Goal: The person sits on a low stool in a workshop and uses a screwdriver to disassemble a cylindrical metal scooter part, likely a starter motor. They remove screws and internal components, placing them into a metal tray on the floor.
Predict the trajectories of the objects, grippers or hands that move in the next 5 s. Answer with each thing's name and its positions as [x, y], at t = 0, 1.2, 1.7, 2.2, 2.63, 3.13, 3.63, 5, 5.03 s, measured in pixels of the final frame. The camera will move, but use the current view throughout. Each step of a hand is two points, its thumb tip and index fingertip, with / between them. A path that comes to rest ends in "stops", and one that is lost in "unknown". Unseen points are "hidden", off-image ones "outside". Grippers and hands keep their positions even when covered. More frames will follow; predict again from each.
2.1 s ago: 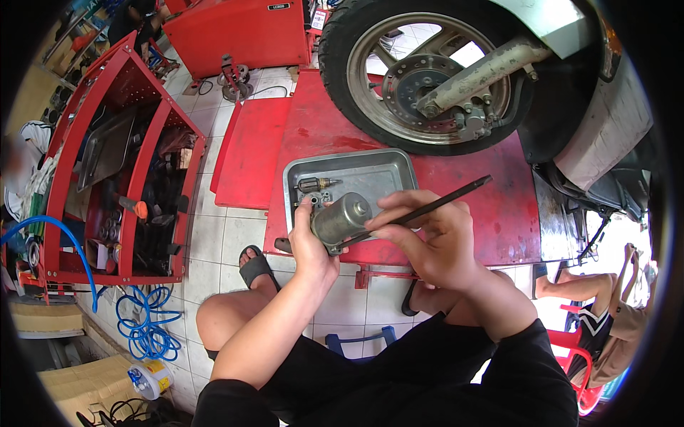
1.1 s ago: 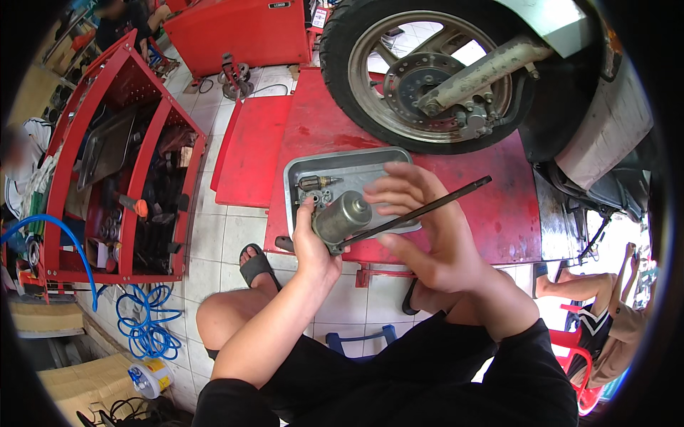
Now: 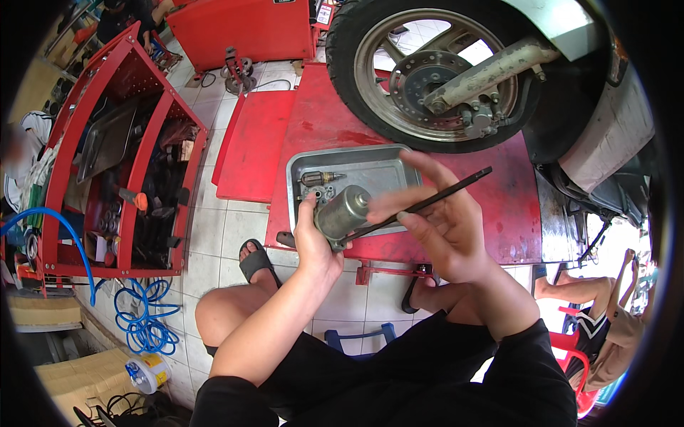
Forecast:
assembled gray starter motor: [341, 213] [343, 217] [345, 218] [304, 224] [326, 231] [329, 234] [341, 226] stops
long black screwdriver rod: [417, 206] [421, 222] [426, 240] [432, 218] [409, 268] [431, 239] [448, 248] [415, 229] [416, 228]
left hand: [308, 195]/[338, 196] [303, 194]/[326, 196] [303, 191]/[328, 193] [278, 181]/[327, 184] [284, 182]/[336, 187] [290, 185]/[340, 190] [295, 184]/[333, 186] [303, 193]/[329, 189] [302, 193]/[328, 189]
right hand: [394, 221]/[400, 171] [396, 231]/[392, 227] [390, 248]/[387, 241] [409, 232]/[402, 235] [460, 267]/[416, 281] [448, 213]/[421, 257] [518, 219]/[469, 257] [449, 200]/[429, 245] [448, 197]/[428, 243]

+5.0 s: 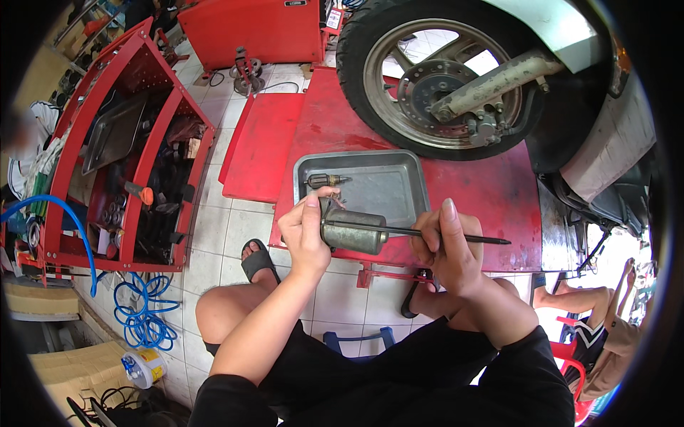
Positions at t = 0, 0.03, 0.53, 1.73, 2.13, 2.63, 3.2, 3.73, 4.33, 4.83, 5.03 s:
assembled gray starter motor: [351, 231] [351, 230] [343, 226] [335, 243] [340, 244] [339, 244] [338, 229] [346, 209] [375, 180] [383, 173] [391, 171]
long black screwdriver rod: [419, 232] [420, 230] [454, 245] [438, 282] [435, 286] [417, 284] [458, 244] [420, 218] [431, 180] [441, 179] [440, 177]
left hand: [311, 193]/[336, 191] [311, 194]/[335, 191] [307, 184]/[346, 188] [300, 190]/[352, 196] [301, 192]/[350, 193] [308, 196]/[346, 197] [298, 188]/[334, 186] [313, 172]/[338, 190] [380, 166]/[357, 172] [379, 155]/[350, 158] [389, 146]/[357, 147]
right hand: [453, 204]/[432, 247] [452, 202]/[431, 245] [490, 236]/[461, 258] [428, 295]/[434, 289] [415, 301]/[427, 292] [403, 309]/[423, 293] [451, 228]/[448, 247] [412, 207]/[421, 215] [431, 178]/[435, 188] [441, 179]/[445, 191] [441, 176]/[444, 188]

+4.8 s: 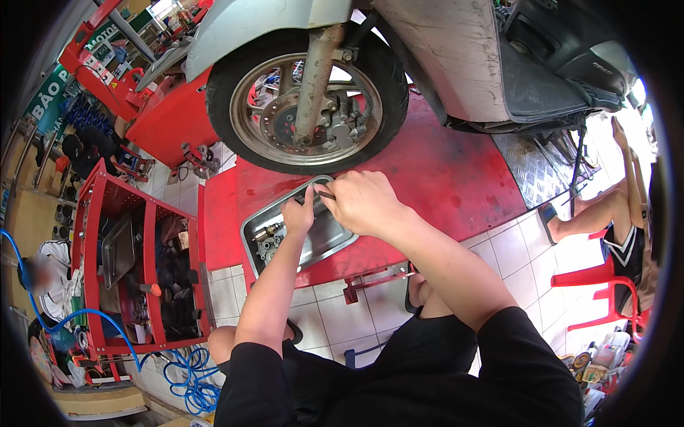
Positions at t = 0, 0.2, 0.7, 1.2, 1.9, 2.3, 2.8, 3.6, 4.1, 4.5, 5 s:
long black screwdriver rod: [328, 195] [328, 193] [330, 187] [318, 193] [309, 206] [293, 222] [294, 227] [295, 244] [291, 263] [301, 257] [310, 264]
hollow cylindrical motor housing: [274, 255] [274, 255] [274, 255] [270, 256] [238, 256] [148, 267] [163, 280] [215, 266] [247, 270] stops
motor armature with shaft: [268, 232] [268, 232] [268, 232] [268, 232] [268, 232] [269, 230] [282, 222] [257, 255] [273, 261] [277, 265] [282, 270]
left hand: [310, 187]/[295, 198] [308, 178]/[292, 189] [266, 250]/[253, 241] [288, 265]/[272, 243] [252, 254]/[245, 248] [181, 262]/[197, 239] [223, 258]/[209, 247] [263, 264]/[253, 248] [286, 271]/[281, 254] [299, 276]/[292, 262] [299, 272]/[292, 260]
right hand: [325, 196]/[342, 201] [324, 194]/[341, 199] [316, 189]/[339, 196] [293, 182]/[310, 210] [296, 206]/[308, 209] [294, 230]/[300, 224] [298, 218]/[300, 214] [269, 237]/[291, 240] [274, 256]/[290, 253] [281, 257]/[292, 252] [290, 280]/[296, 265]

